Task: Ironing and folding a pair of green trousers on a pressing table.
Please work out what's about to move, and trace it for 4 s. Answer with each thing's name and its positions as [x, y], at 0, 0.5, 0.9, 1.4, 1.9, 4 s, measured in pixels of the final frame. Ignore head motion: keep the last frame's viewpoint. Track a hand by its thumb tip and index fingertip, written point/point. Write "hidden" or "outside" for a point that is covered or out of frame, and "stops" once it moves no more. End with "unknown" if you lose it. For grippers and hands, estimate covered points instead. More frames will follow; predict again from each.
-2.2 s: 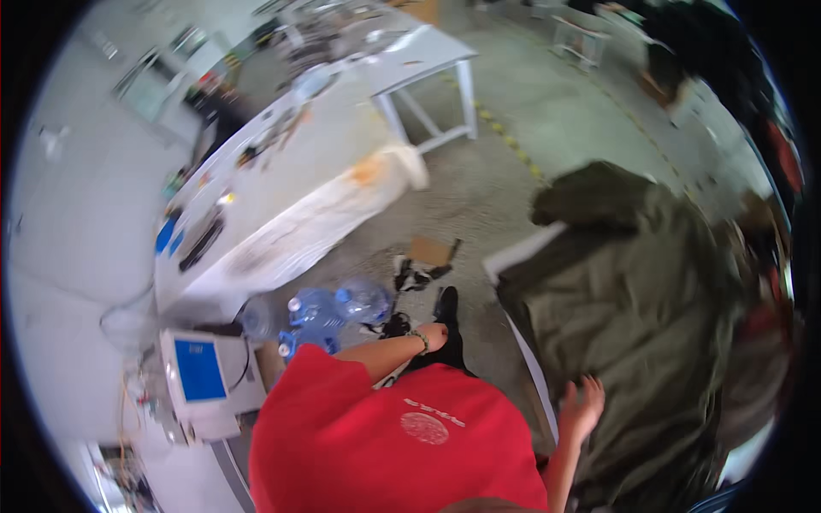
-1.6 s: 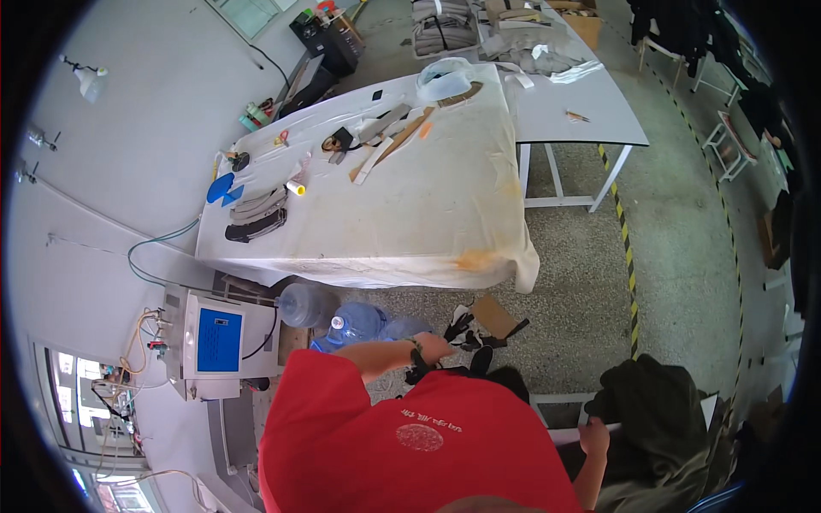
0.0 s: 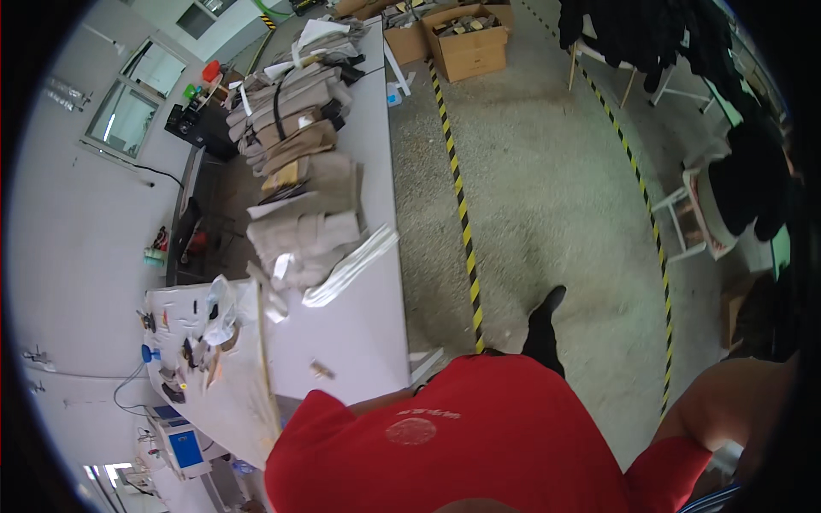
left hand: [401, 414]/[400, 421] [396, 166]/[399, 172] [415, 139]/[419, 143] [411, 60]/[414, 65] [398, 19]/[398, 24] [261, 82]/[266, 85]

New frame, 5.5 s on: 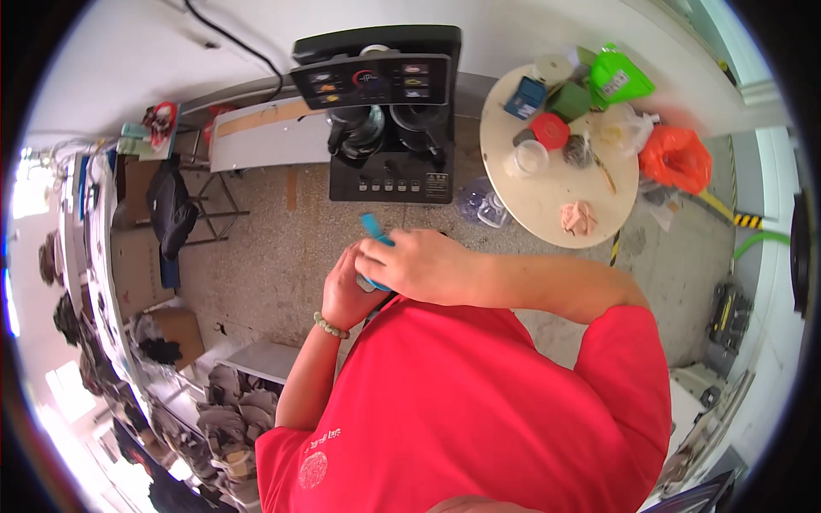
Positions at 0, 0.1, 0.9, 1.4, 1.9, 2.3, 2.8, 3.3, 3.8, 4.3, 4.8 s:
clear tea bottle with light blue rim: [368, 277] [357, 283] [349, 288] [317, 288] [274, 300] [268, 315] [273, 302] [292, 264] [289, 265] [285, 265] [278, 264]
blue bottle lid with strap: [380, 260] [358, 271] [322, 297] [277, 240] [240, 271] [235, 298] [237, 286] [229, 261] [215, 286] [213, 294] [209, 290]
black electric kettle: [418, 126] [418, 126] [418, 126] [418, 126] [418, 126] [428, 120] [443, 145] [324, 238] [239, 293] [219, 300] [203, 306]
left hand: [387, 278]/[370, 242] [382, 288]/[366, 254] [352, 299]/[331, 258] [323, 324]/[314, 272] [288, 312]/[261, 281] [280, 320]/[249, 303] [283, 311]/[253, 292] [283, 286]/[248, 263] [268, 296]/[232, 283] [264, 299]/[225, 289] [259, 295]/[223, 286]
right hand: [391, 284]/[375, 261] [382, 294]/[365, 283] [350, 303]/[313, 281] [299, 239]/[258, 240] [442, 144]/[463, 135] [437, 133]/[455, 137] [463, 167]/[474, 171] [392, 252]/[400, 232] [289, 290]/[277, 264] [250, 293]/[240, 269] [229, 297]/[218, 274]

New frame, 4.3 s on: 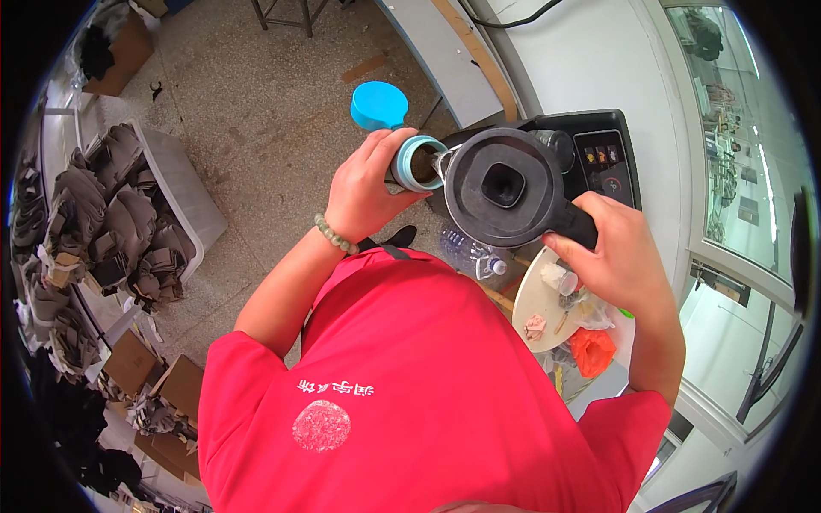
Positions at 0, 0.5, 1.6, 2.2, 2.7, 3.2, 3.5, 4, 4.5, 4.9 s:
clear tea bottle with light blue rim: [417, 164] [424, 157] [435, 157] [439, 158] [441, 159] [443, 162] stops
blue bottle lid with strap: [378, 105] [388, 100] [399, 97] [399, 97] [403, 96] [406, 98] stops
black electric kettle: [503, 187] [525, 183] [531, 182] [537, 177] [536, 181] [538, 183] [534, 187] [533, 185] [536, 189] [538, 195]
left hand: [425, 190]/[418, 133] [431, 183]/[425, 131] [441, 184]/[437, 128] [445, 182]/[439, 129] [450, 181]/[442, 129] unknown
right hand: [555, 243]/[571, 222] [570, 240]/[589, 220] [585, 249]/[604, 224] [596, 250]/[618, 227] [594, 253]/[620, 233] [596, 256]/[624, 233] [591, 258]/[621, 233] [592, 258]/[620, 235] [596, 260]/[623, 239] [594, 268]/[620, 246]

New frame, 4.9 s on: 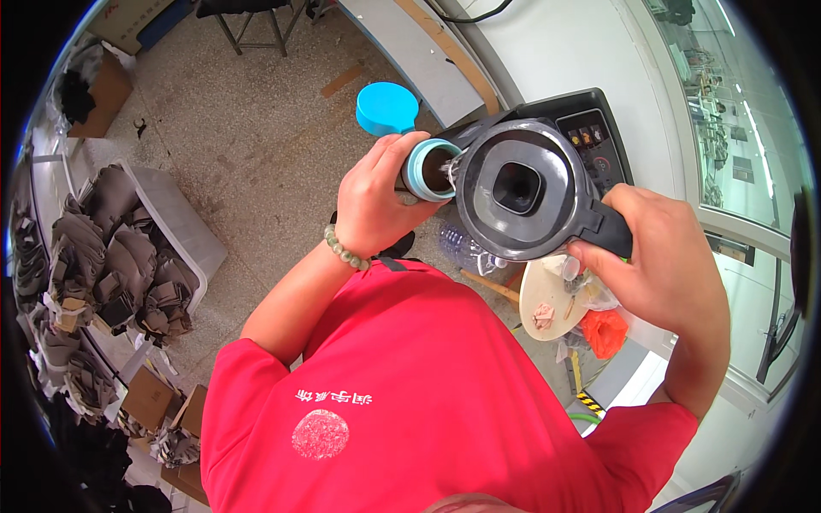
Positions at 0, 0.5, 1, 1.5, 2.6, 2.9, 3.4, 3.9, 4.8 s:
clear tea bottle with light blue rim: [430, 171] [433, 176] [413, 158] [453, 169] [484, 194] [467, 197] [424, 231] [405, 227] [388, 242]
blue bottle lid with strap: [386, 109] [395, 108] [411, 97] [468, 114] [507, 140] [480, 140] [420, 168] [395, 162] [368, 182]
black electric kettle: [520, 189] [550, 219] [575, 290] [561, 303] [566, 298] stops
crumpled pink cloth: [544, 314] [544, 314] [544, 314] [544, 314] [521, 331] [502, 301] [540, 187] [536, 200] [525, 199]
left hand: [441, 193]/[431, 139] [446, 199]/[438, 142] [420, 177]/[409, 121] [457, 183]/[451, 125] [485, 212]/[489, 148] [467, 214]/[467, 151] [429, 258]/[411, 188] [412, 253]/[387, 186] [401, 262]/[359, 204]
right hand: [587, 254]/[611, 228] [568, 275]/[572, 263] [540, 302]/[536, 306] [530, 306]/[523, 312] [515, 330]/[521, 327] [495, 301]/[503, 293] [538, 195]/[544, 187] [524, 209]/[533, 199] [517, 218]/[522, 204]

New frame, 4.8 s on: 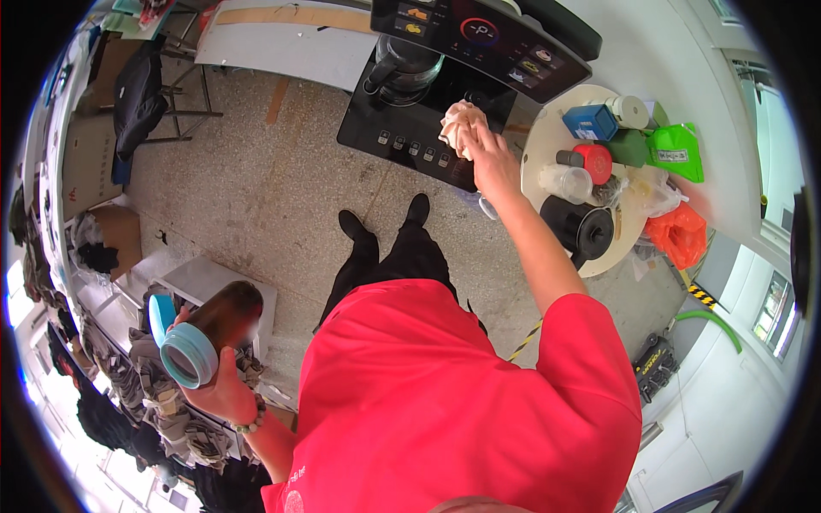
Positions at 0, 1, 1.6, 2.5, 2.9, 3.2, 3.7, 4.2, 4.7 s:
clear tea bottle with light blue rim: [212, 333] [234, 339] [233, 333] [216, 324] [206, 298] [218, 272] [247, 259] [259, 269] [244, 266]
blue bottle lid with strap: [162, 318] [181, 325] [178, 315] [166, 302] [155, 272] [164, 239] [194, 218] [201, 235] [186, 235]
crumpled pink cloth: [460, 127] [449, 87] [462, 84] [485, 138] [484, 236] [528, 285] [576, 258] stops
left hand: [225, 345]/[177, 324] [250, 351]/[194, 331] [247, 348]/[193, 322] [232, 340]/[181, 310] [222, 312]/[170, 280] [230, 288]/[178, 250] [258, 276]/[205, 233] [277, 282]/[212, 243] [261, 277]/[203, 240]
right hand: [471, 152]/[468, 132] [460, 72]/[459, 62] [466, 93]/[459, 88] [491, 145]/[486, 141] [486, 233]/[487, 236] [528, 284]/[525, 284] [577, 278]/[583, 267] [551, 253]/[554, 250] [562, 266]/[562, 265]

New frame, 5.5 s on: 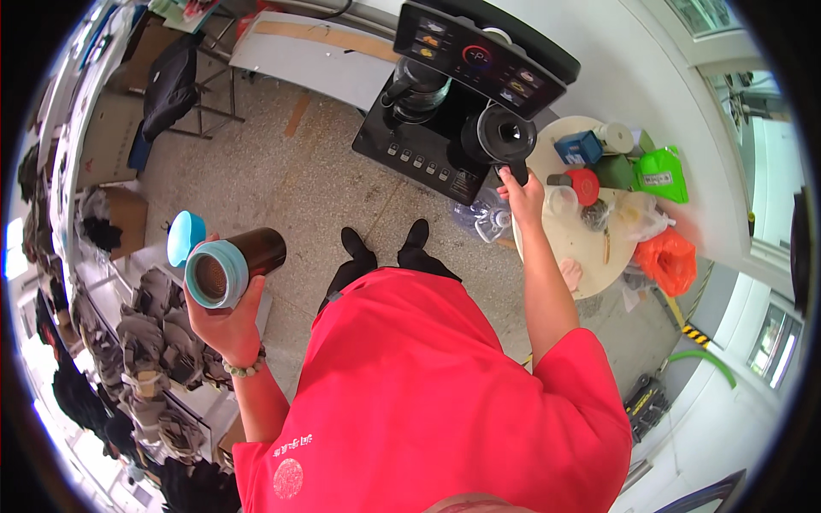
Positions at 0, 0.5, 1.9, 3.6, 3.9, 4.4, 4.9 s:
clear tea bottle with light blue rim: [239, 261] [228, 284] [204, 282] [198, 276] stops
blue bottle lid with strap: [192, 233] [179, 263] [160, 260] [154, 252] stops
black electric kettle: [499, 136] [487, 122] stops
right hand: [502, 170]/[504, 170] [507, 139]/[512, 140] [435, 211]/[456, 179] [413, 201]/[423, 176] [423, 208]/[434, 197] [416, 204]/[425, 193] [423, 207]/[433, 200]

